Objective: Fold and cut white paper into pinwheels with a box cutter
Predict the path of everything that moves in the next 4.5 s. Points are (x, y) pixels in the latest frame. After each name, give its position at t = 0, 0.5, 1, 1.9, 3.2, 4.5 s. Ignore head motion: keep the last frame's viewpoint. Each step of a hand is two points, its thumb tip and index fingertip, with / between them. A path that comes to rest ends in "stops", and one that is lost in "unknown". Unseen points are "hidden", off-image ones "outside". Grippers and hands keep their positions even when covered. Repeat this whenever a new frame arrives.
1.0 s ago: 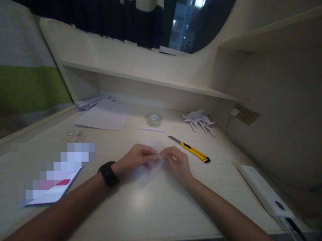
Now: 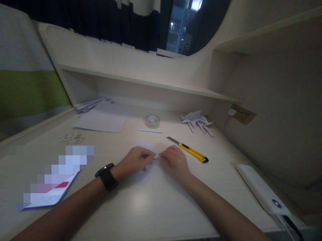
left hand: (156, 156)/(151, 166) (157, 158)/(154, 165) (157, 160)/(155, 164) (146, 143)/(146, 144) (140, 144)/(140, 145) (152, 157)/(151, 158)
right hand: (160, 157)/(159, 158) (159, 158)/(157, 158) (161, 160)/(155, 160) (161, 155)/(158, 153) (165, 150)/(162, 148) (161, 155)/(157, 152)

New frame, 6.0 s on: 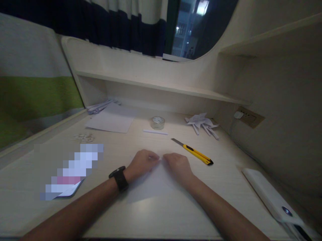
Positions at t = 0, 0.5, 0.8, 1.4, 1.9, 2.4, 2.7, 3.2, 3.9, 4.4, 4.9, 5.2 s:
white paper square: (155, 173) (155, 174) (155, 174) (144, 170) (144, 170) (152, 173) (153, 173) (152, 168) (153, 163) (153, 164) (152, 161) (151, 161)
left hand: (160, 161)/(159, 162) (159, 159)/(159, 163) (159, 159)/(159, 162) (136, 147)/(134, 148) (134, 149)/(133, 151) (146, 160)/(146, 161) (148, 167)/(147, 170) (146, 175)/(148, 174) (157, 166)/(156, 170) (156, 165)/(155, 169) stops
right hand: (168, 161)/(164, 160) (167, 162)/(164, 163) (165, 159)/(162, 158) (165, 155)/(163, 157) (164, 155)/(162, 158) (161, 156)/(159, 157) (159, 159)/(156, 158) (159, 161)/(153, 158) (162, 157)/(157, 154) (161, 158)/(157, 156) (162, 160)/(158, 160) (161, 161)/(158, 161)

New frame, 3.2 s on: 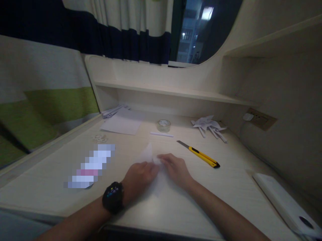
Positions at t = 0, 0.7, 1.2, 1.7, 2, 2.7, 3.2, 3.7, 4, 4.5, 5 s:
white paper square: (158, 167) (159, 163) (158, 164) (158, 161) (157, 161) (157, 161) (158, 162) (158, 166) stops
left hand: (152, 174)/(154, 173) (162, 166)/(162, 169) (161, 165)/(161, 169) (161, 163)/(161, 168) (160, 163)/(162, 168) (159, 163)/(160, 169) (160, 165)/(160, 170) (156, 166)/(155, 172) (156, 165)/(155, 171) (159, 165)/(158, 170) (160, 165)/(158, 170)
right hand: (164, 161)/(159, 158) (167, 158)/(162, 155) (167, 159)/(163, 156) (167, 160)/(164, 160) (166, 161)/(163, 161) (165, 163)/(163, 165) stops

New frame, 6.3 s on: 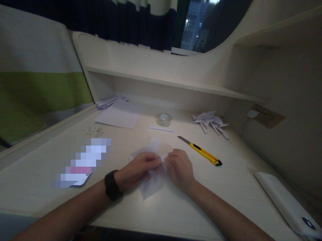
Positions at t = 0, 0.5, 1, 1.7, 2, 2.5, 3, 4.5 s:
white paper square: (155, 171) (155, 171) (155, 172) (155, 169) (153, 166) (158, 162) (159, 162) (160, 153)
left hand: (163, 160)/(160, 168) (164, 159)/(159, 169) (163, 159)/(159, 170) (140, 157)/(137, 159) (143, 148)/(141, 152) (152, 155)/(153, 157) (154, 164)/(157, 161) (161, 156)/(156, 166)
right hand: (166, 162)/(166, 162) (167, 163)/(164, 163) (168, 163)/(164, 163) (170, 151)/(169, 153) (170, 153)/(168, 153) (168, 156)/(166, 158) (166, 163)/(159, 158) (168, 158)/(165, 156)

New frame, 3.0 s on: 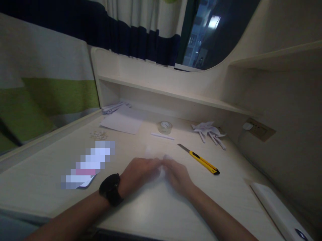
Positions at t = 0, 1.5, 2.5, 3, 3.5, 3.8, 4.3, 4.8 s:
white paper square: (160, 167) (162, 159) stops
left hand: (156, 169)/(159, 166) (162, 161)/(158, 171) (163, 159)/(158, 171) (162, 159)/(158, 170) (162, 159)/(158, 171) (162, 159)/(158, 171) (162, 161)/(158, 173) (163, 162)/(159, 174)
right hand: (167, 169)/(160, 164) (169, 164)/(167, 162) (168, 166)/(165, 163) (168, 166)/(165, 165) (168, 166)/(165, 165) (168, 166)/(165, 165) (168, 168)/(165, 168) (169, 169)/(167, 171)

